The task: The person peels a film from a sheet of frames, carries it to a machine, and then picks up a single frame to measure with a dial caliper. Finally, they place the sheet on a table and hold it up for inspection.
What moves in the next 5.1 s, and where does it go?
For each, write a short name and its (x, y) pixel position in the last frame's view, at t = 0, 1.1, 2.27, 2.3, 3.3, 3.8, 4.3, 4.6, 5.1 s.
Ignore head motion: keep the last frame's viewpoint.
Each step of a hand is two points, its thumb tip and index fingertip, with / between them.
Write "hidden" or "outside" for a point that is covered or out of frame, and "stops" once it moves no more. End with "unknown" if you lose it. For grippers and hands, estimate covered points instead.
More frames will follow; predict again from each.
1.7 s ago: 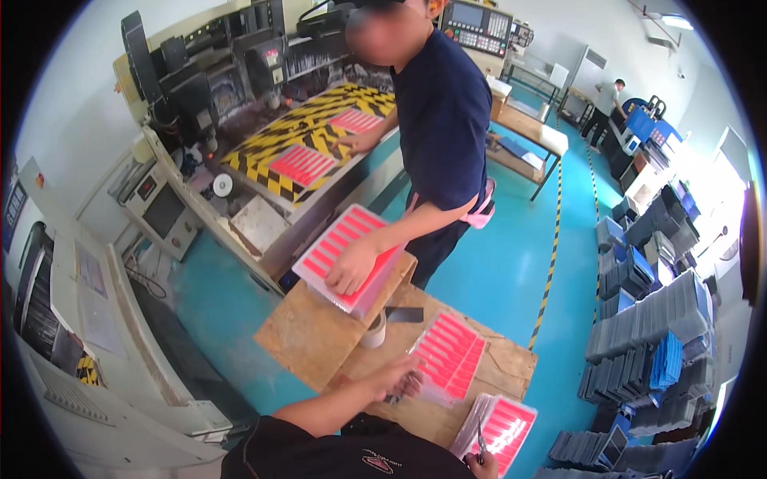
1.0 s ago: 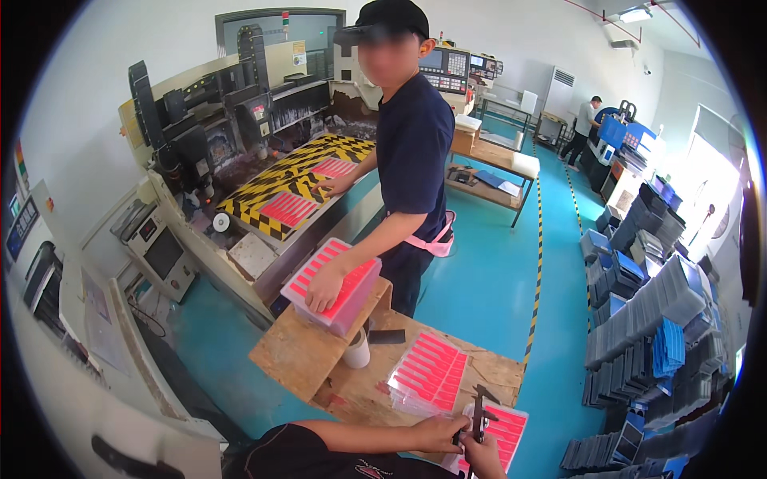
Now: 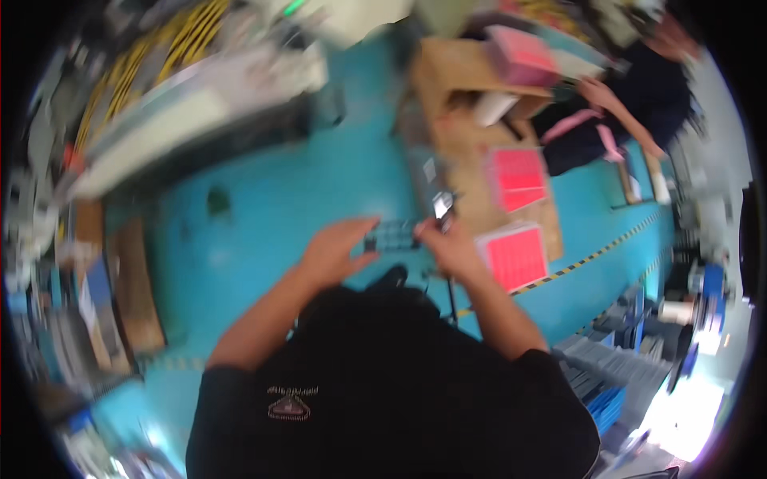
steel dial caliper: (443, 211) (147, 334) (80, 366) (80, 365) (72, 369) (81, 379) stops
small black plastic frame: (393, 236) (157, 360) (90, 387) (89, 385) (82, 374) (90, 384) (90, 383) stops
left hand: (372, 258)/(376, 224) (164, 371)/(145, 357) (90, 392)/(90, 383) (89, 390)/(90, 382) (83, 377)/(84, 377) (90, 387)/(92, 387) stops
right hand: (419, 230)/(421, 239) (154, 345)/(158, 343) (83, 372)/(85, 368) (82, 371)/(84, 367) (71, 364)/(71, 368) (79, 372)/(80, 380) (79, 374)/(79, 381) (78, 373)/(78, 379) (79, 368)/(78, 373)

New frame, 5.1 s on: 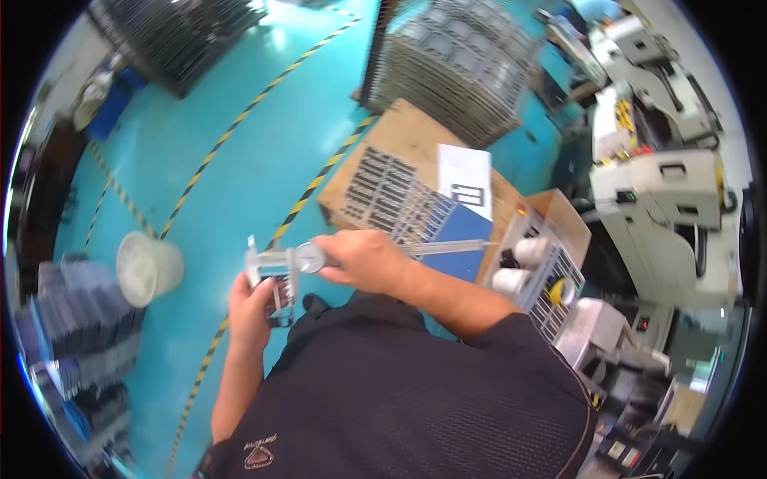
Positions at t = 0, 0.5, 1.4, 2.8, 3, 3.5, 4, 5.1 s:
steel dial caliper: (312, 257) (324, 254) (326, 255) (334, 218) (334, 237) (335, 254) stops
small black plastic frame: (279, 299) (287, 293) (289, 295) (280, 273) (278, 274) (281, 273) stops
left hand: (273, 281)/(270, 270) (279, 274)/(276, 262) (283, 274)/(279, 268) (258, 275)/(256, 275) (254, 278)/(252, 278) (254, 279)/(253, 278) (256, 279)/(254, 279) (257, 276)/(256, 272)
right hand: (327, 270)/(326, 247) (337, 268)/(337, 245) (340, 264)/(332, 241) (338, 238)/(328, 228) (340, 248)/(335, 227) (348, 262)/(340, 240) stops

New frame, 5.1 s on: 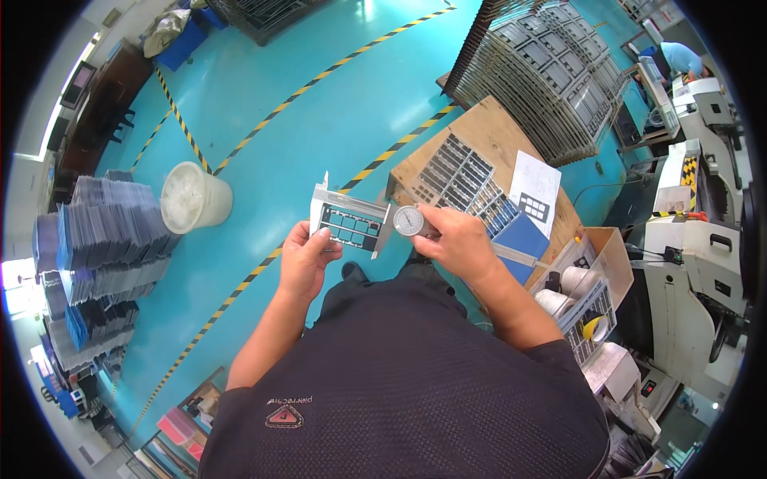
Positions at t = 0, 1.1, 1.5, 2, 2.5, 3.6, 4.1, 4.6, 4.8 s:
steel dial caliper: (411, 222) (396, 253) (399, 243) (412, 215) (421, 189) (386, 251) (385, 252) (383, 257) (381, 258)
small black plastic frame: (351, 228) (311, 193) (354, 189) (395, 261) (333, 241) (347, 237) stops
left hand: (325, 230)/(323, 226) (297, 205)/(298, 201) (336, 198)/(335, 194) (382, 254)/(387, 237) (335, 242)/(335, 230) (337, 243)/(343, 233) (334, 245)/(341, 233) stops
right hand: (421, 234)/(421, 210) (409, 261)/(409, 248) (399, 261)/(397, 243) (409, 243)/(412, 225) (425, 199)/(411, 201) (402, 266)/(395, 231) (405, 267)/(393, 231) (401, 277)/(385, 233) (401, 276)/(384, 235)

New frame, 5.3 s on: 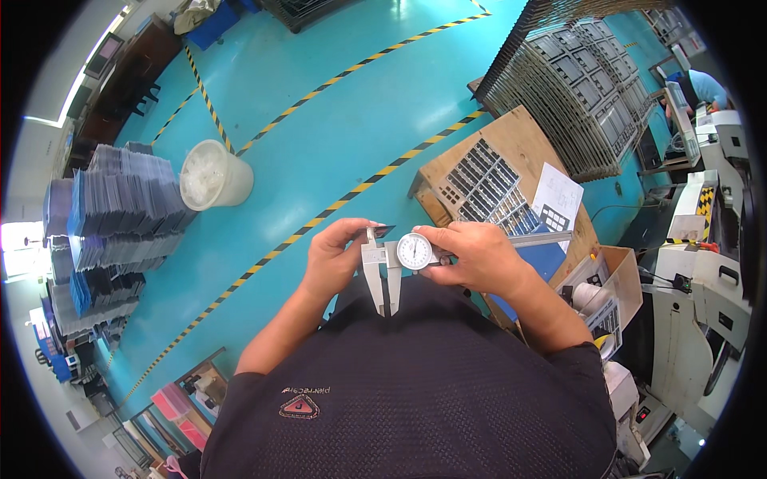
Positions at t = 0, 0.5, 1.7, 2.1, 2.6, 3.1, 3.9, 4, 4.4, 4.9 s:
steel dial caliper: (416, 250) (419, 249) (419, 253) (421, 253) (461, 230) (483, 244) (559, 269) (562, 273) (559, 269) (570, 261)
small black plastic frame: (379, 231) (380, 230) hidden (383, 233) (379, 227) (382, 237) (455, 233) (462, 232) (479, 231) (462, 237)
right hand: (435, 267)/(423, 230) (436, 268)/(426, 229) (432, 271)/(424, 232) (433, 271)/(425, 232) (461, 251)/(459, 226) (478, 248)/(473, 254) (552, 262)/(548, 270) (554, 266)/(550, 272) (552, 266)/(551, 272) (562, 259)/(565, 264)

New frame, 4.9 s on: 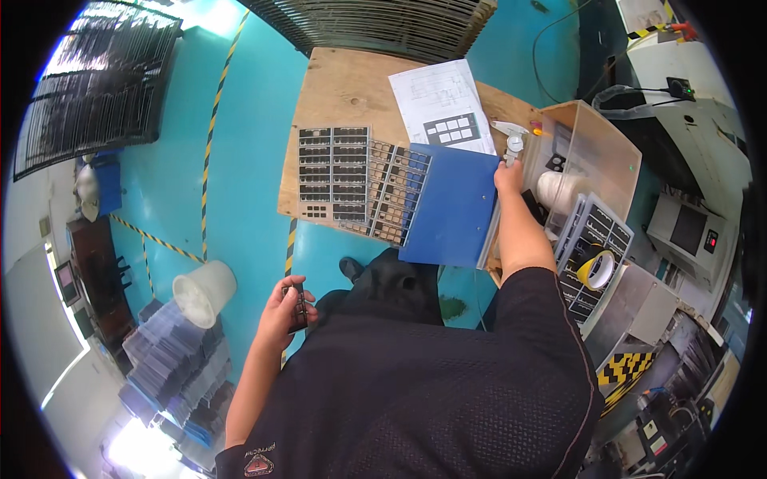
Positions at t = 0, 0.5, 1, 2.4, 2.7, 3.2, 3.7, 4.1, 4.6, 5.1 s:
small black plastic frame: (298, 308) (292, 307) hidden hidden hidden (191, 176) hidden hidden hidden hidden
clear sheet of solid black panels: (332, 174) (332, 174) (331, 173) (331, 157) (329, 159) (252, 158) (161, 199) (155, 220) (156, 226) (160, 228)
clear sheet of cut-out black frames: (397, 192) (397, 192) (397, 192) (396, 187) (389, 190) (357, 190) (199, 210) stops
left hand: (290, 285)/(300, 280) (298, 275)/(298, 274) (305, 213)/(308, 189) (298, 171)/(287, 138) (297, 173)/(289, 162) (213, 165)/(231, 146) (112, 189)/(126, 169) (111, 211)/(122, 193) (111, 216)/(122, 200) (112, 216)/(124, 202)
right hand: (500, 160)/(511, 160) (458, 171)/(473, 164) (420, 198)/(429, 197) (436, 212)/(443, 206) (427, 212)/(433, 206) (378, 189)/(402, 176) (206, 230)/(209, 217) (195, 237)/(197, 228) (196, 239)/(198, 232) (202, 241)/(203, 232)

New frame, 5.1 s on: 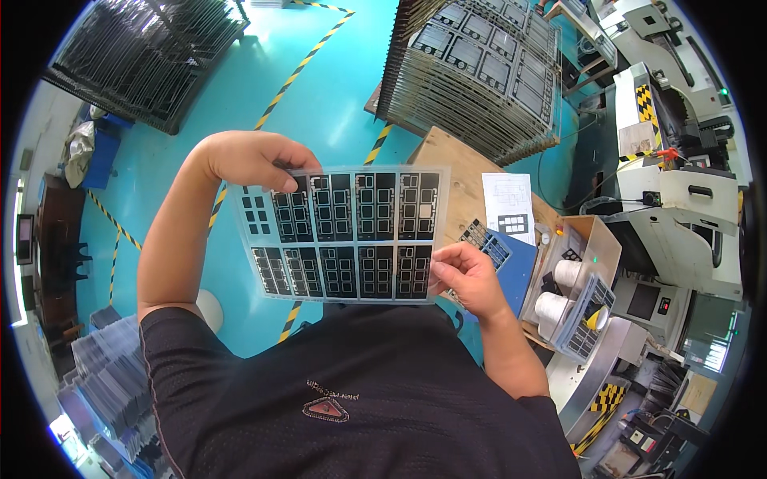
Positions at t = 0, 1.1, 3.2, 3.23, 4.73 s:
small black plastic frame: hidden (242, 177) (249, 232) (247, 236) (291, 469)
clear sheet of solid black panels: (343, 236) (369, 231) (368, 243) (369, 246) (385, 419)
left hand: (291, 187)/(316, 180) (280, 177)/(301, 168) (242, 196)/(258, 190) (241, 201)/(257, 194) (282, 461)/(275, 454)
right hand: (437, 265)/(434, 257) (467, 249)/(464, 243) (467, 258)/(466, 252) (468, 260)/(466, 254) (480, 376)/(470, 365)

